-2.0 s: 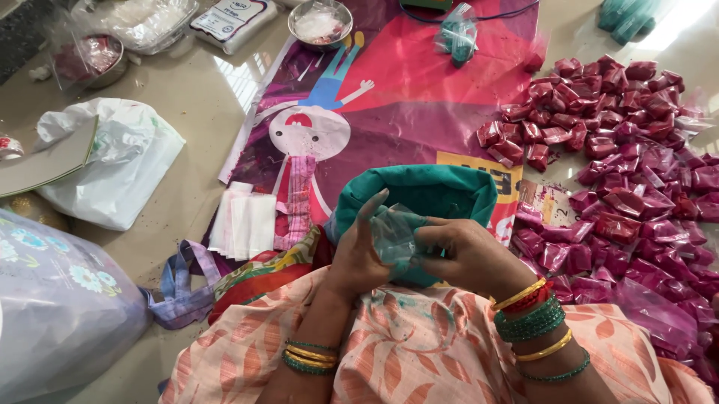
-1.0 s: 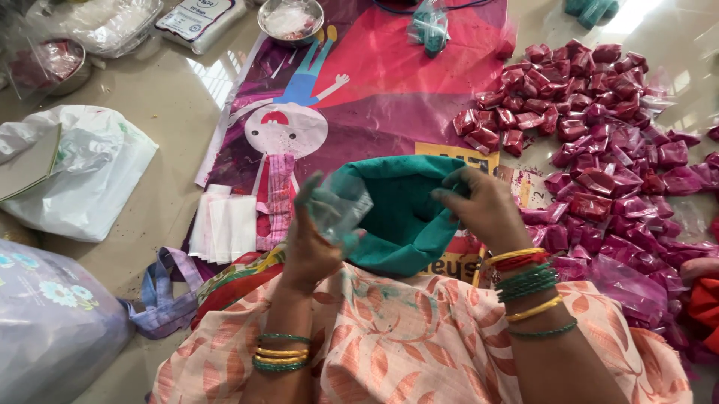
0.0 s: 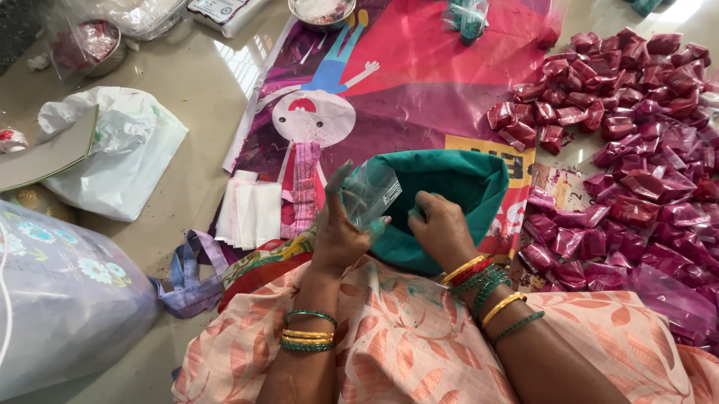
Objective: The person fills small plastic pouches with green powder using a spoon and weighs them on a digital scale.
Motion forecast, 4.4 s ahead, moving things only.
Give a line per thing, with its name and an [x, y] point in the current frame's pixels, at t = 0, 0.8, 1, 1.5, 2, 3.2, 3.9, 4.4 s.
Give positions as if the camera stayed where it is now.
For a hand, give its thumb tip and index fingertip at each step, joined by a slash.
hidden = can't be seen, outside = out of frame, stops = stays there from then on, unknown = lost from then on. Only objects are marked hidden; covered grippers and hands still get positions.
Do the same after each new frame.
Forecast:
small clear plastic pouch: [370, 193] [366, 194] [379, 197] [389, 203] [370, 194] [373, 196] [388, 202] [388, 211]
small metal spoon: [441, 205] [429, 195] [450, 188] [442, 201] [448, 197] [444, 193] [448, 194] [427, 210]
left hand: [387, 222]/[347, 165] [384, 220]/[343, 166] [395, 225]/[361, 168] [399, 230]/[371, 172] [385, 214]/[347, 163] [388, 215]/[346, 167] [400, 229]/[362, 169] [404, 238]/[367, 170]
right hand: [411, 211]/[420, 209] [455, 195]/[457, 197] [483, 186]/[483, 187] [456, 196]/[456, 198] [467, 187]/[469, 191] [477, 191]/[481, 198] [476, 188]/[478, 193] [411, 235]/[421, 231]

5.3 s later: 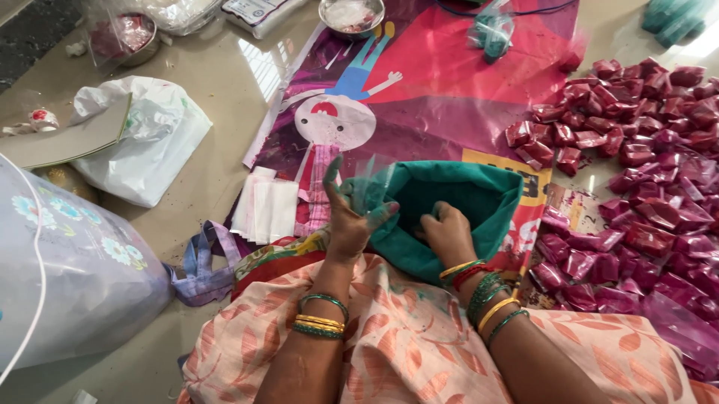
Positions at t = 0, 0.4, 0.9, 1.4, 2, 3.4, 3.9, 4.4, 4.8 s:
small clear plastic pouch: [368, 187] [371, 185] [394, 191] [411, 199] [410, 205] [412, 204] [431, 199] [416, 202] [404, 195]
small metal spoon: [418, 232] [442, 209] [479, 189] [475, 187] [452, 199] hidden hidden hidden hidden
left hand: [395, 206]/[341, 157] [396, 205]/[342, 158] [412, 217]/[368, 159] [422, 230]/[383, 162] [421, 229]/[387, 162] [429, 224]/[386, 163] [396, 198]/[428, 203] [383, 189]/[417, 197] [371, 189]/[393, 191]
right hand: [427, 218]/[432, 223] [452, 202]/[455, 205] [524, 189]/[521, 184] [514, 183]/[515, 187] [476, 193]/[474, 198] [424, 214]/[431, 193] [464, 200]/[464, 190] [445, 226]/[440, 193] [442, 215]/[440, 185]

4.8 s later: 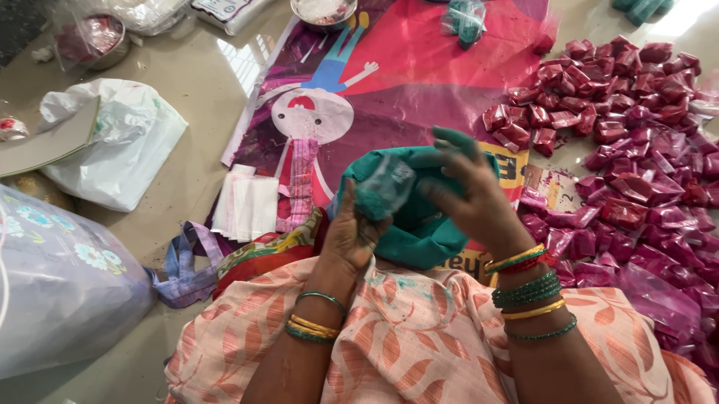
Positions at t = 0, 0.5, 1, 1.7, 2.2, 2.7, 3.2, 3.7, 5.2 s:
small clear plastic pouch: [383, 189] [358, 192] [358, 188] [349, 182] [363, 189] [370, 189] [365, 190] [348, 182] [376, 189]
small metal spoon: hidden hidden hidden [409, 206] [436, 194] [452, 177] [401, 204] hidden [407, 202]
left hand: [349, 185]/[373, 185] [322, 189]/[351, 189] [321, 186]/[351, 186] [309, 186]/[347, 182] [323, 183]/[347, 183] [333, 181]/[354, 183] [326, 182]/[356, 189] [311, 182]/[348, 183] [330, 181]/[359, 179]
right hand: [416, 208]/[412, 177] [438, 212]/[444, 211] [407, 198]/[424, 194] [416, 193]/[423, 199] [471, 189]/[473, 193] [498, 172]/[503, 177] [403, 215]/[407, 209] [422, 202]/[431, 204] [412, 210]/[426, 210]

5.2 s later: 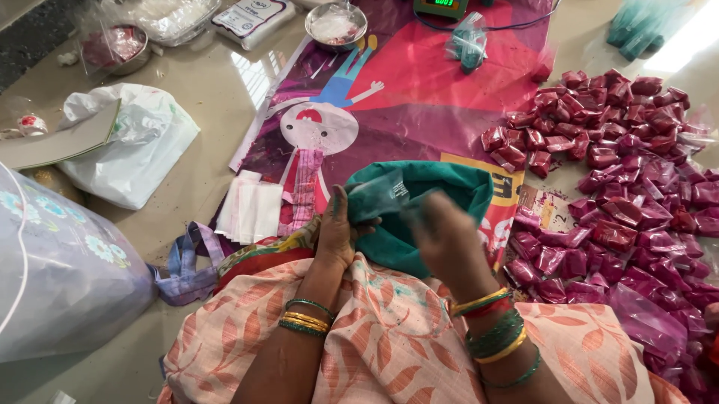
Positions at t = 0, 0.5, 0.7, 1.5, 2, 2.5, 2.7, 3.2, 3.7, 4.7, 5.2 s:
small clear plastic pouch: [377, 198] [379, 199] [386, 203] [370, 183] [361, 183] [349, 183] [351, 183] [370, 193] [387, 205] [387, 193] [422, 197]
small metal spoon: [407, 210] [405, 205] [411, 217] [467, 178] [414, 239] [417, 216] [421, 210] [455, 194] [415, 217] hidden hidden
left hand: [334, 188]/[361, 188] [342, 189]/[367, 193] [351, 192]/[372, 193] [348, 199]/[356, 194] [316, 197]/[350, 187] [315, 196]/[342, 185] [317, 193]/[341, 184] [334, 193]/[357, 191] [350, 193]/[371, 195] [356, 199]/[376, 193] [384, 212]/[403, 210]
right hand: [411, 218]/[424, 218] [420, 222]/[423, 215] [421, 222]/[426, 219] [522, 183]/[525, 189] [420, 226]/[429, 232] [430, 215]/[432, 214] [445, 217]/[449, 217] [510, 208]/[514, 208] [435, 227]/[435, 221] [423, 226]/[434, 207] [435, 207]/[440, 204]

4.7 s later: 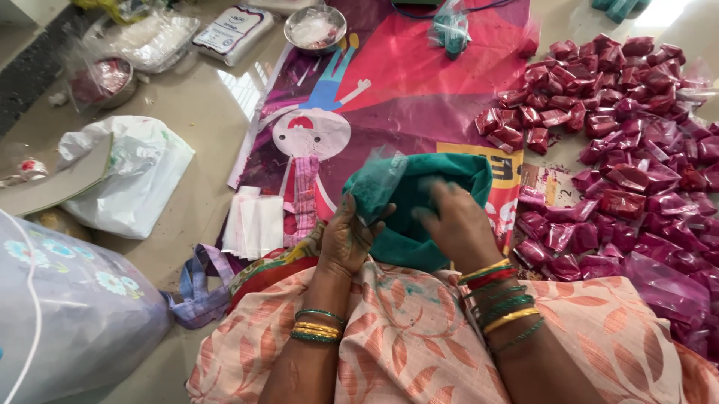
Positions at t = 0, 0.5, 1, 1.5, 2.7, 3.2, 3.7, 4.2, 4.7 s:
small clear plastic pouch: [376, 185] [408, 185] [405, 184] [405, 205] [490, 85] outside [483, 5] stops
left hand: [346, 194]/[366, 186] [376, 204]/[395, 199] [376, 204]/[377, 196] [402, 233]/[406, 201] [368, 207]/[391, 190] unknown
right hand: [417, 214]/[426, 193] [425, 194]/[430, 190] [429, 206]/[429, 194] [432, 224]/[430, 202] [512, 70]/[512, 56] [466, 16]/[481, 17] [538, 67]/[525, 66] [546, 149]/[536, 143] [505, 166]/[492, 162]

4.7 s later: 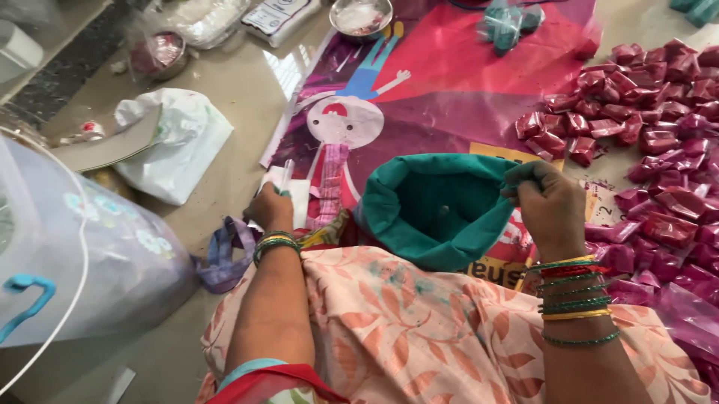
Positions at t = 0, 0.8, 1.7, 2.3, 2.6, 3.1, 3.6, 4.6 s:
small clear plastic pouch: [285, 177] [424, 199] [418, 180] [406, 188] [390, 200] [388, 218] [388, 236] [409, 218]
left hand: [284, 196]/[275, 194] [394, 214]/[394, 214] [410, 219]/[407, 199] [385, 201]/[383, 197] [385, 213]/[380, 205] [374, 206]/[366, 199] [384, 229]/[374, 212] [412, 232]/[406, 190]
right hand: [521, 180]/[508, 175] [451, 182]/[449, 179] [403, 200]/[406, 208] [403, 210]/[413, 210] [413, 208]/[413, 199] [403, 247]/[399, 237] [403, 275]/[408, 263] [432, 248]/[421, 229]

